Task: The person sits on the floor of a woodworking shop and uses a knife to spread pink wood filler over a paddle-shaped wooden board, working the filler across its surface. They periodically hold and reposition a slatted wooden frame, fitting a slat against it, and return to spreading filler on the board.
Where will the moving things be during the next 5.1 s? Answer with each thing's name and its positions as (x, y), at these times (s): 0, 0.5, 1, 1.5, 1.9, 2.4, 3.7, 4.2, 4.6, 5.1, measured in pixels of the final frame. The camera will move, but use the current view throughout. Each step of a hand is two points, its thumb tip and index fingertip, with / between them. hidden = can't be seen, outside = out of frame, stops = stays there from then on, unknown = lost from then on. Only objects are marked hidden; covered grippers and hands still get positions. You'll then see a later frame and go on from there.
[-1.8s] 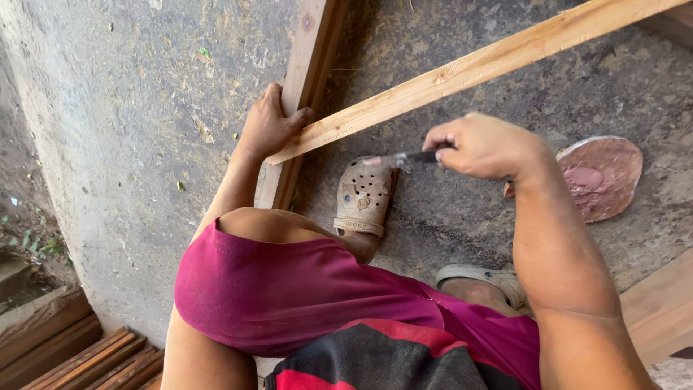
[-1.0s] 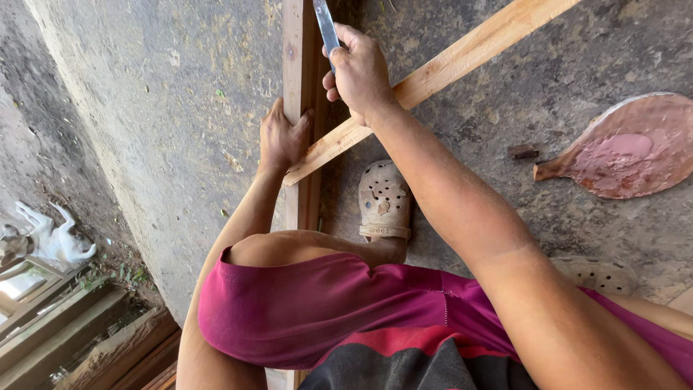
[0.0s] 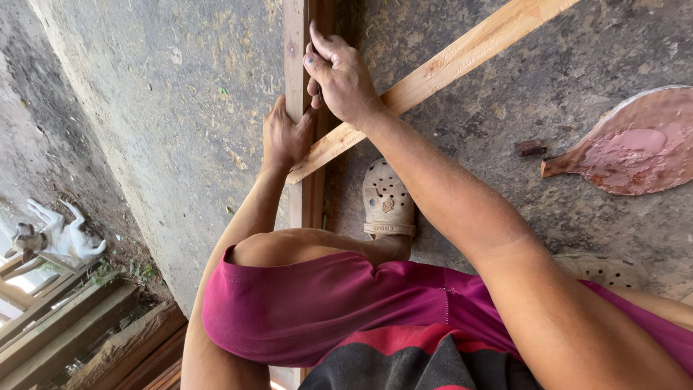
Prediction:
black-handled knife: (311, 22) (309, 48) (312, 27) (311, 35) (305, 35) (319, 38) outside outside (608, 109) (652, 199)
left hand: (315, 105)/(299, 108) (312, 104)/(298, 110) (312, 107)/(297, 107) (312, 107)/(297, 106) (312, 106)/(298, 105) (312, 106)/(296, 106) (311, 104)/(293, 105) (309, 103)/(295, 100) (343, 94)/(307, 95) (517, 151)/(526, 135)
right hand: (308, 52)/(303, 34) (305, 68)/(311, 27) (306, 51)/(308, 21) (306, 48)/(302, 21) (299, 59)/(298, 33) (319, 63)/(321, 33) (490, 3)/outside (550, 15)/outside unknown

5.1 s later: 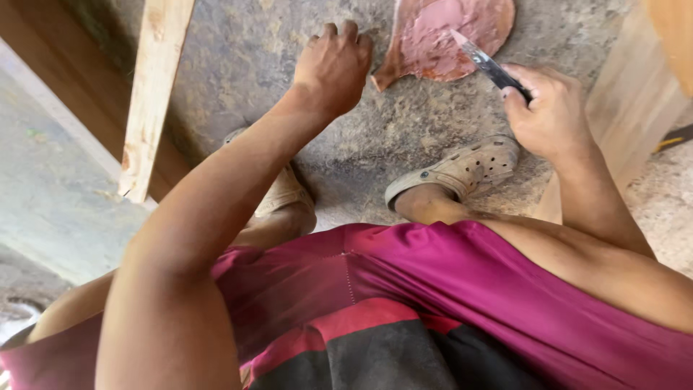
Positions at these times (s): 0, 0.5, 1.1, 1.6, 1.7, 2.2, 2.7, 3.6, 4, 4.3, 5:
black-handled knife: (489, 67) (499, 51) (495, 63) (484, 58) (497, 51) (505, 9) outside outside outside outside outside
paddle-shaped wooden board with pink filler: (449, 27) (449, 27) (452, 16) (456, 12) (462, 3) outside outside outside outside outside outside
small dark brown block: (350, 66) (353, 68) (360, 164) stops
left hand: (353, 70)/(356, 49) (357, 79)/(352, 66) (393, 84)/(376, 54) (412, 61)/(399, 57) (419, 54)/(404, 51) (419, 24)/(404, 7) (421, 7)/outside (409, 11)/outside (400, 14)/outside (401, 15)/outside outside
right hand: (512, 89)/(505, 69) (521, 76)/(515, 59) (513, 76)/(505, 61) (506, 76)/(502, 63) (518, 70)/(514, 53) (527, 43)/(529, 15) (562, 24)/outside (526, 27)/(523, 1) (513, 41)/(514, 15) (515, 26)/(522, 1) (529, 13)/outside

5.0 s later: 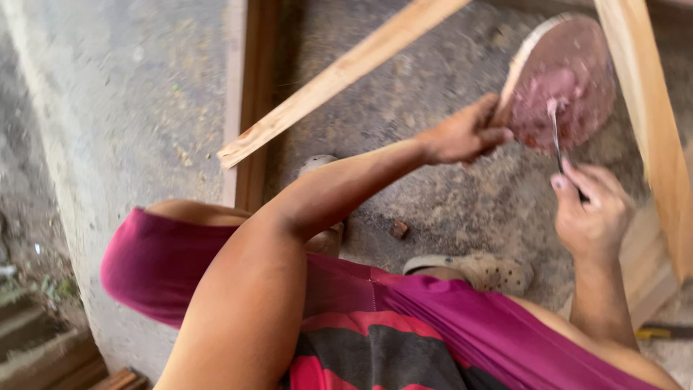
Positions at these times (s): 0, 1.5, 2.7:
black-handled knife: (558, 146) (544, 148) (569, 160)
paddle-shaped wooden board with pink filler: (560, 85) (552, 97) (559, 107)
left hand: (509, 135)/(507, 121) (506, 132)/(498, 122) (505, 137)/(495, 128)

